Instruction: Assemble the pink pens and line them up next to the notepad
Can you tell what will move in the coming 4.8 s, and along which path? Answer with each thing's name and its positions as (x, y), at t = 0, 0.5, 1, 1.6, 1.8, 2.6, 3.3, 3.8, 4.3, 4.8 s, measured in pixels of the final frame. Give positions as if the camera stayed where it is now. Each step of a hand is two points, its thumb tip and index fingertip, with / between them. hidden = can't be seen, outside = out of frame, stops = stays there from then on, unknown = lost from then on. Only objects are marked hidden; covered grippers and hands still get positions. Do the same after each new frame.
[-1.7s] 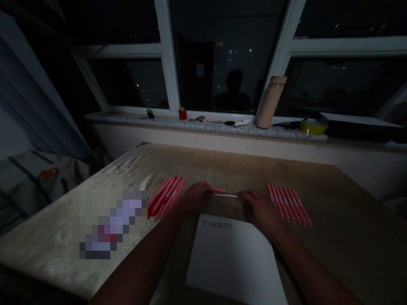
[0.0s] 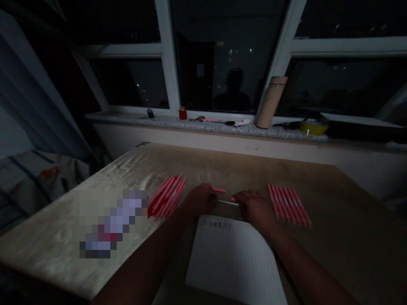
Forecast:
pink pen rear barrel: (233, 199) (233, 197) (237, 196) stops
left hand: (215, 201)/(217, 200) (215, 201)/(218, 200) (215, 201)/(216, 201) (215, 201)/(217, 199) (215, 201)/(216, 200) (215, 201)/(216, 200) (217, 196)/(218, 195) (206, 190)/(210, 183) (203, 190)/(209, 183) (207, 192)/(213, 186)
right hand: (242, 204)/(232, 200) (238, 204)/(231, 200) (242, 202)/(237, 200) (251, 204)/(238, 193) (246, 198)/(234, 192) (249, 197)/(241, 193) (245, 196)/(239, 196) (253, 192)/(251, 185) (256, 192)/(253, 185) (250, 195)/(246, 190)

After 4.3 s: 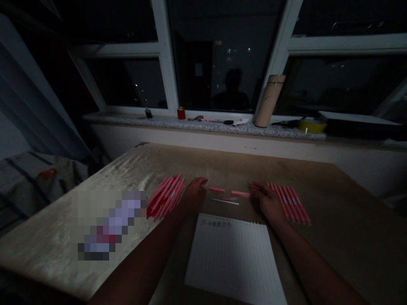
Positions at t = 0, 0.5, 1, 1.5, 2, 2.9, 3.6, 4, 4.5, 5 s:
pink pen rear barrel: (240, 194) (240, 194) (240, 194) (240, 194) (240, 194) hidden hidden (237, 193) (233, 195) (232, 196)
left hand: (203, 190)/(208, 182) (207, 191)/(212, 185) (224, 197)/(224, 198) (226, 197)/(223, 199) (225, 195)/(221, 196) (229, 201)/(227, 198) (225, 199)/(223, 193) (221, 195)/(217, 192) (223, 196)/(220, 193) (224, 201)/(224, 193)
right hand: (255, 190)/(253, 184) (249, 194)/(245, 189) (237, 198)/(234, 197) (238, 198)/(237, 200) (237, 197)/(236, 197) (235, 199)/(233, 200) (238, 198)/(234, 196) (242, 196)/(241, 195) (238, 198)/(236, 197) (238, 199)/(234, 198)

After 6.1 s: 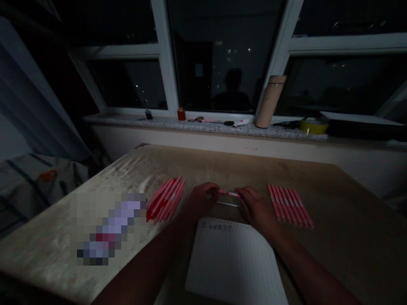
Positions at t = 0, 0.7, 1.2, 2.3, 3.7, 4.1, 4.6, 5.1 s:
pink pen rear barrel: (233, 195) (243, 191) (243, 189) (236, 195) (237, 197) (237, 197) (238, 198) hidden
white pen refill: (226, 204) (226, 204) (226, 198) (225, 190) (226, 193) stops
left hand: (218, 195)/(220, 191) (212, 202)/(213, 203) (216, 198)/(217, 199) (216, 187)/(214, 185) (215, 195)/(214, 197) (218, 193)/(216, 195) (220, 192)/(217, 193) (223, 195)/(219, 196)

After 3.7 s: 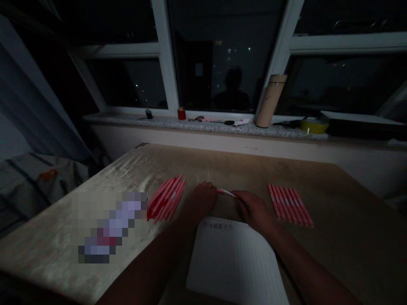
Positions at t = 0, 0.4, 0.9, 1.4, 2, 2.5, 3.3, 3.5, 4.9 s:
left hand: (216, 195)/(214, 196) (219, 193)/(217, 195) (221, 191)/(218, 192) (223, 194)/(220, 195) (225, 197)/(222, 185) (214, 192)/(215, 189) (213, 187)/(214, 187) (214, 187)/(214, 187) (223, 195)/(223, 193)

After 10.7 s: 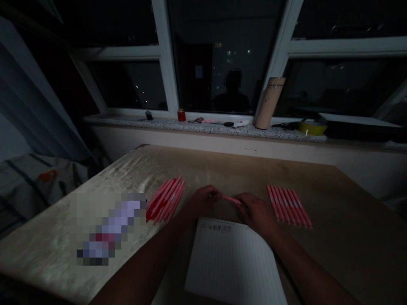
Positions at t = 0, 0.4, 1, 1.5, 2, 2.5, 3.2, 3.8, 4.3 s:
pink pen rear barrel: (238, 202) (238, 202) (237, 201) (237, 203) (239, 202) (246, 193) stops
right hand: (237, 204)/(234, 202) (236, 204)/(234, 203) (236, 204)/(232, 202) (236, 205)/(231, 203) (236, 204)/(234, 201) (259, 185)/(252, 190) stops

